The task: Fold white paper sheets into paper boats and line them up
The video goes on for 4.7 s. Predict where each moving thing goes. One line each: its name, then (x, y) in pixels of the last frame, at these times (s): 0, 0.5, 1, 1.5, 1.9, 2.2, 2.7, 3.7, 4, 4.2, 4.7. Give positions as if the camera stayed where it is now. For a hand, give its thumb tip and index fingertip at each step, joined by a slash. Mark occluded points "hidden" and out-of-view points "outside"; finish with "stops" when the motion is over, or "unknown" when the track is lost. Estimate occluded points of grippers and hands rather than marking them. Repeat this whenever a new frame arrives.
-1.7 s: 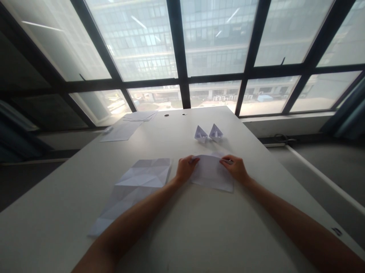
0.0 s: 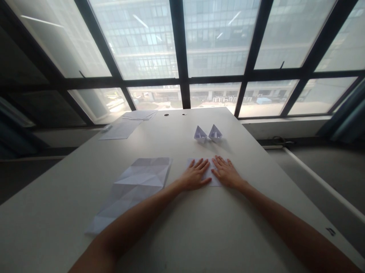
creased white paper sheet: (210, 172) (210, 171) (208, 174) (210, 173) (209, 170) (209, 170) (211, 168) (201, 171) (204, 173) stops
left hand: (211, 179)/(210, 163) (207, 172)/(206, 160) (208, 175)/(210, 161) (209, 177)/(211, 164) (206, 171)/(206, 161) (205, 171)/(206, 161) (202, 169)/(203, 161) (199, 165)/(201, 156) (208, 175)/(208, 161) (208, 177)/(211, 163) (208, 176)/(211, 162)
right hand: (213, 170)/(212, 159) (217, 166)/(216, 156) (209, 173)/(208, 161) (214, 168)/(213, 159) (222, 161)/(221, 153) (221, 162)/(221, 153) (227, 155)/(227, 150) (207, 179)/(202, 168) (209, 176)/(204, 164) (211, 171)/(208, 161) (210, 178)/(207, 161)

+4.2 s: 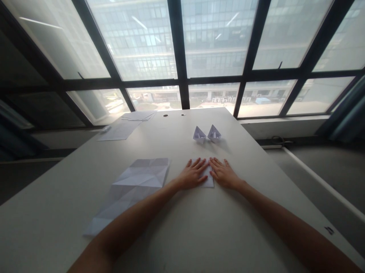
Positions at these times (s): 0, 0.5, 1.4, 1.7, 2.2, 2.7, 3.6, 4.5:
left hand: (207, 177)/(210, 163) (207, 177)/(210, 162) (208, 183)/(213, 167) (209, 182)/(212, 166) (208, 182)/(210, 164) (209, 185)/(213, 168) (210, 181)/(212, 165) (204, 170)/(202, 158)
right hand: (211, 171)/(207, 161) (210, 178)/(206, 162) (213, 168)/(210, 161) (211, 171)/(209, 161) (210, 175)/(208, 163) (214, 167)/(212, 160) (212, 172)/(209, 161) (210, 186)/(203, 169)

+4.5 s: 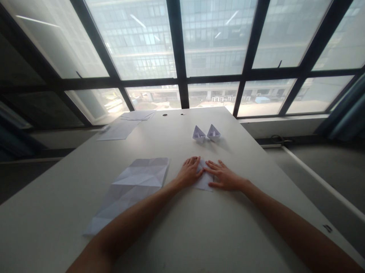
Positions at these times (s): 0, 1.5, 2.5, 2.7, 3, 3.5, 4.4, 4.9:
left hand: (204, 170)/(202, 157) (200, 167)/(200, 165) (208, 176)/(208, 162) stops
right hand: (209, 186)/(203, 168) (214, 164)/(215, 153) (209, 173)/(207, 161) (211, 170)/(210, 160) (215, 166)/(215, 157) (216, 166)/(214, 156) (209, 171)/(204, 169) (208, 175)/(201, 166)

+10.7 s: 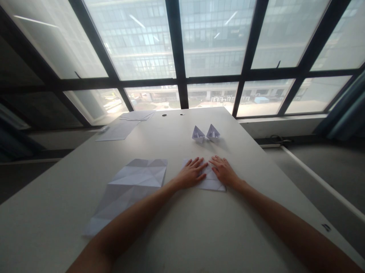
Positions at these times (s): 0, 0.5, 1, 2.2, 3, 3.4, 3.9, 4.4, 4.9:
right hand: (214, 168)/(208, 161) (210, 172)/(207, 161) (210, 172)/(206, 161) (221, 181)/(215, 160) (209, 174)/(203, 163) (207, 177)/(201, 167) (212, 171)/(204, 166) (212, 171)/(205, 164) (213, 169)/(206, 163)

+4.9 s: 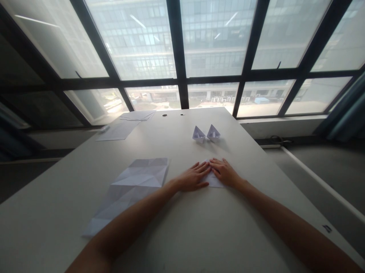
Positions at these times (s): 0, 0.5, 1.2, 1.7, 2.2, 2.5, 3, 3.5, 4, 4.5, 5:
left hand: (209, 185)/(214, 168) (210, 184)/(214, 167) (210, 186)/(217, 176) (205, 169)/(209, 169) (204, 174)/(210, 163) stops
right hand: (213, 170)/(207, 164) (213, 170)/(207, 164) (215, 171)/(206, 165) (213, 172)/(205, 164) (212, 171)/(206, 163) (212, 171)/(206, 163) (212, 172)/(205, 163) (212, 171)/(207, 161) (212, 171)/(208, 161) (214, 170)/(210, 162) (212, 172)/(210, 171)

